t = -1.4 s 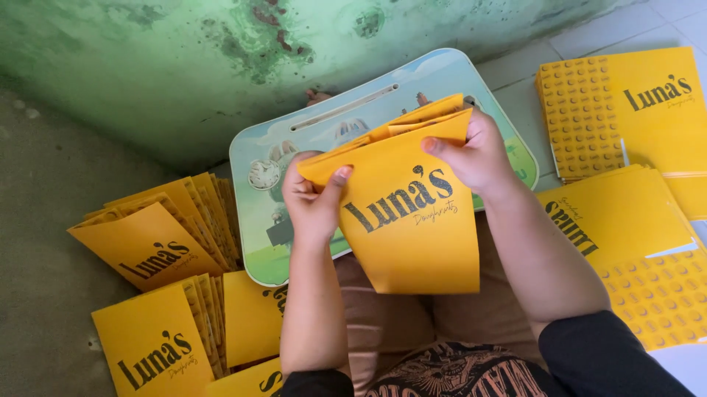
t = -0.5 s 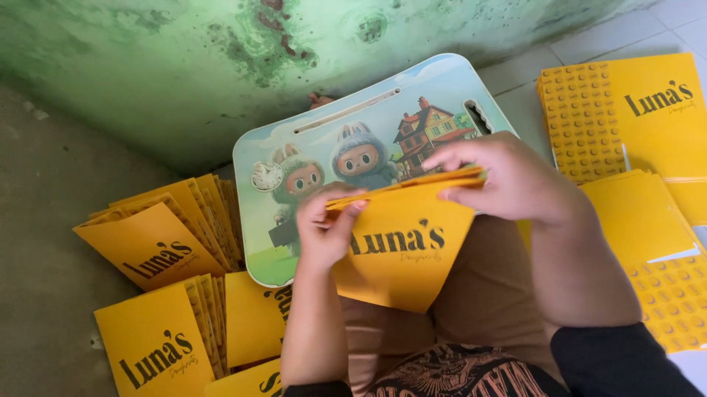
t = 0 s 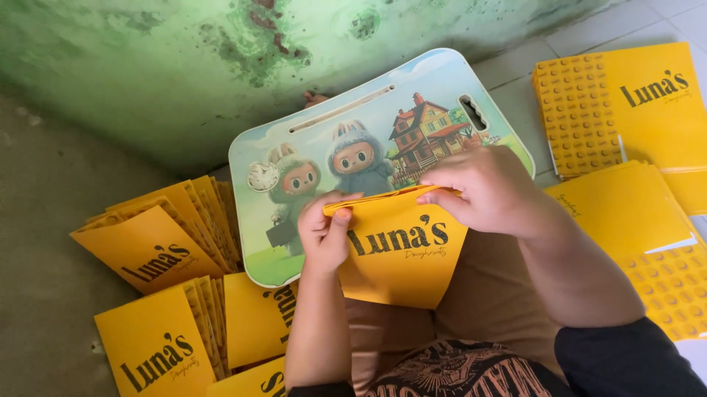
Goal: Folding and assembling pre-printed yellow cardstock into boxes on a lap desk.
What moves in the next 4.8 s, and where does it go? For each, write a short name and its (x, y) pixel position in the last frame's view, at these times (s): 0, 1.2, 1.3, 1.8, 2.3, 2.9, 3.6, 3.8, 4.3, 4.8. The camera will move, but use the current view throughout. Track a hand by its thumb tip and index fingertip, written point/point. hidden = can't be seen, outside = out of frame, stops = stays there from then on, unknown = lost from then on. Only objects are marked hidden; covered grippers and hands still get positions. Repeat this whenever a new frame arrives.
yellow Luna's cardstock box: (398, 243) (380, 184) (380, 183) (380, 170) (382, 158) (385, 165) (386, 173) (387, 168) (394, 158) (391, 159)
left hand: (350, 206)/(362, 198) (317, 166)/(318, 154) (310, 161)/(310, 148) (320, 149)/(316, 148) (314, 149)/(310, 150) (322, 164)/(320, 143) (355, 129)/(370, 121) (358, 125)/(372, 124) (362, 114)/(372, 116) (357, 110)/(367, 111)
right hand: (428, 191)/(419, 189) (354, 136)/(367, 142) (345, 132)/(354, 132) (348, 115)/(363, 121) (388, 123)/(410, 86) (406, 130)/(411, 99) (406, 127)/(412, 68) (417, 117)/(419, 61) (414, 103)/(418, 68) (415, 92)/(414, 95)

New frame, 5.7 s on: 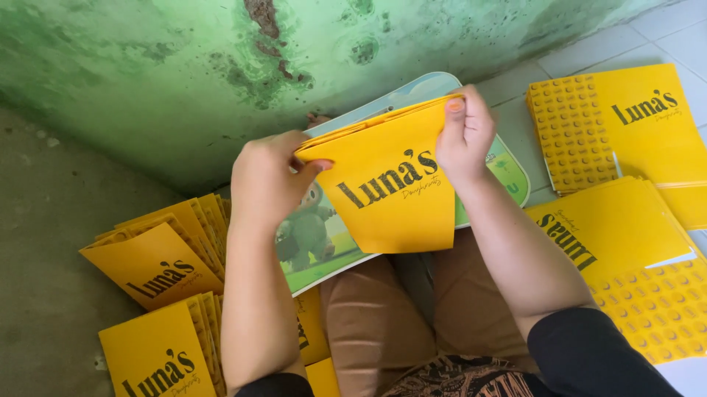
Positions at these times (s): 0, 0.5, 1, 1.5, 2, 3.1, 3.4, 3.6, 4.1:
yellow Luna's cardstock box: (392, 176) (385, 162) (380, 138) (393, 192) (405, 220) stops
left hand: (321, 167)/(311, 152) (357, 196)/(348, 188) (374, 174)/(318, 149) (350, 172)/(338, 170) (376, 181)/(355, 165) (364, 181)/(361, 165) (348, 235)/(364, 223) (368, 243)/(366, 219) (353, 233)/(359, 217)
right hand: (459, 97)/(439, 117) (419, 184)/(424, 154) (408, 148)/(417, 148) (384, 219)/(380, 199) (393, 232)/(395, 210) (445, 210)/(432, 202) (452, 226)/(431, 201) (444, 220)/(431, 199) (437, 201)/(422, 195)

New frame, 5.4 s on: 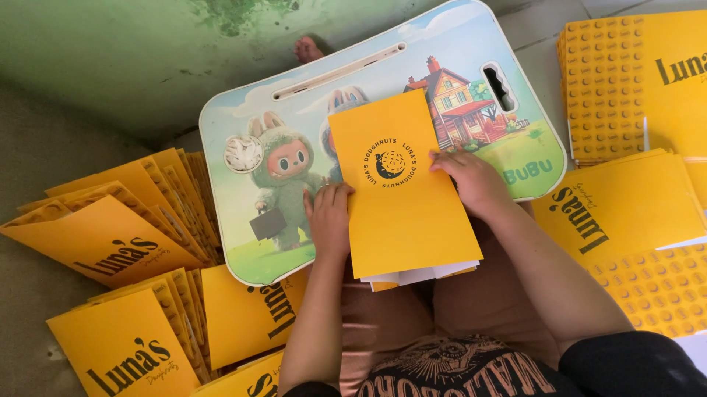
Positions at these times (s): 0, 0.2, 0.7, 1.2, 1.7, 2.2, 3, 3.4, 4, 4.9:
yellow Luna's cardstock box: (401, 187) (401, 187) (401, 188) (400, 189) (387, 158) (383, 157) (391, 162) (387, 160) (394, 182) (392, 183)
left hand: (344, 199)/(354, 191) (345, 200)/(354, 191) (345, 200)/(354, 192) (335, 189)/(337, 187) (336, 184)/(339, 182) (317, 210)/(319, 207) (336, 194)/(336, 191) (343, 190)/(341, 187) (347, 214)/(349, 206) (349, 218)/(349, 214)
right hand: (448, 172)/(430, 167) (447, 173)/(430, 169) (447, 174)/(433, 170) (450, 158)/(441, 150) (430, 156)/(435, 149) (437, 156)/(438, 140) (454, 155)/(449, 127) (452, 158)/(444, 111) (444, 190)/(435, 194) (448, 201)/(434, 160)

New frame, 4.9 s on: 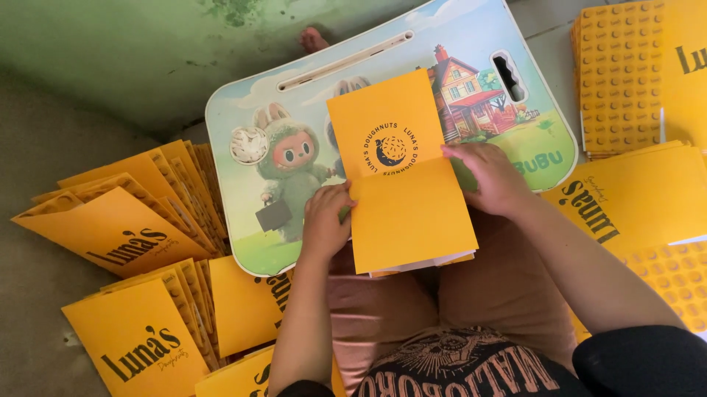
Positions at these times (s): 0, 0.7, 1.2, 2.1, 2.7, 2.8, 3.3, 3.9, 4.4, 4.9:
yellow Luna's cardstock box: (400, 174) (393, 154) (395, 151) (402, 174) (402, 169) (402, 170) (400, 164) (402, 156) (402, 160) (400, 162)
left hand: (356, 209)/(356, 206) (326, 166)/(322, 151) (401, 178)/(407, 156) (399, 194)/(386, 161) (415, 201)/(420, 166) (425, 204)/(425, 169) (434, 202)/(419, 166) (437, 186)/(424, 153) (436, 191)/(428, 158) (436, 190)/(427, 159)
right hand: (457, 193)/(444, 150) (473, 149)/(481, 91) (454, 123)/(473, 89) (407, 206)/(404, 170) (453, 147)/(421, 160) (457, 147)/(428, 153) (446, 223)/(444, 185) (463, 196)/(461, 176) (421, 173)/(424, 127) (427, 133)/(439, 96)

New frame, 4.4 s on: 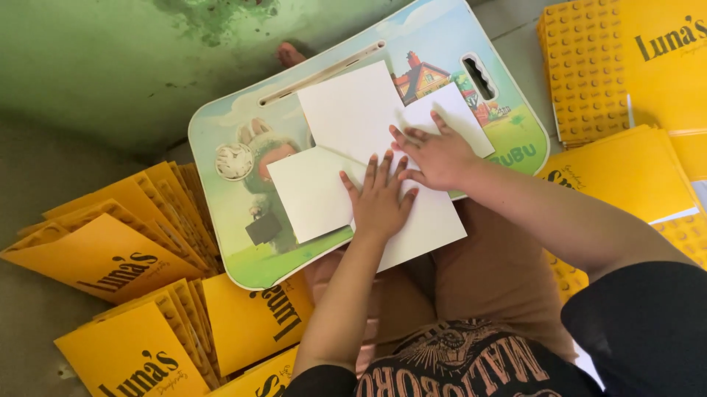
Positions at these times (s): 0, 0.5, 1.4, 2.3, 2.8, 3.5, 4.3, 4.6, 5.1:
left hand: (414, 193)/(403, 161) (413, 192)/(402, 162) (394, 182)/(358, 159) (383, 203)/(353, 174) (397, 211)/(362, 183) (395, 206)/(356, 182) (417, 178)/(393, 145) (416, 171)/(398, 146) (420, 171)/(397, 146)
right hand: (397, 177)/(397, 131) (401, 137)/(410, 100) (402, 156)/(398, 127) (360, 198)/(365, 166) (323, 178)/(331, 145) (363, 193)/(357, 166) (411, 112)/(385, 108) (431, 141)/(457, 100) (432, 145)/(453, 109)

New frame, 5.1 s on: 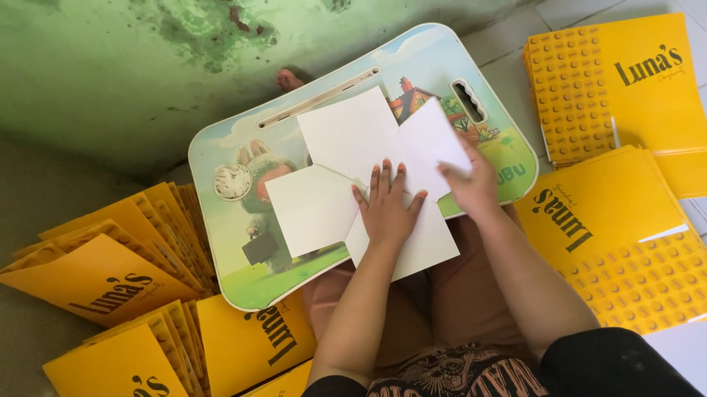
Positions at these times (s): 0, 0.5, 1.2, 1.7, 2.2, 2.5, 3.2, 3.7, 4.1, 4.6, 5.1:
left hand: (425, 194)/(402, 170) (420, 197)/(402, 170) (380, 173)/(376, 143) (413, 161)/(400, 135) (411, 160)/(401, 135) (403, 155)/(399, 131) (305, 233)/(275, 223) (389, 222)/(360, 187) (418, 235)/(388, 193) (419, 251)/(392, 215) (414, 253)/(392, 218)
right hand: (436, 168)/(456, 136) (411, 197)/(410, 157) (385, 231)/(393, 200) (435, 173)/(427, 171) (432, 222)/(428, 198) (434, 192)/(426, 176) (365, 195)/(346, 183) (370, 180)/(366, 180) (369, 172)/(360, 156) (321, 185)/(328, 137) (311, 169)/(335, 118)

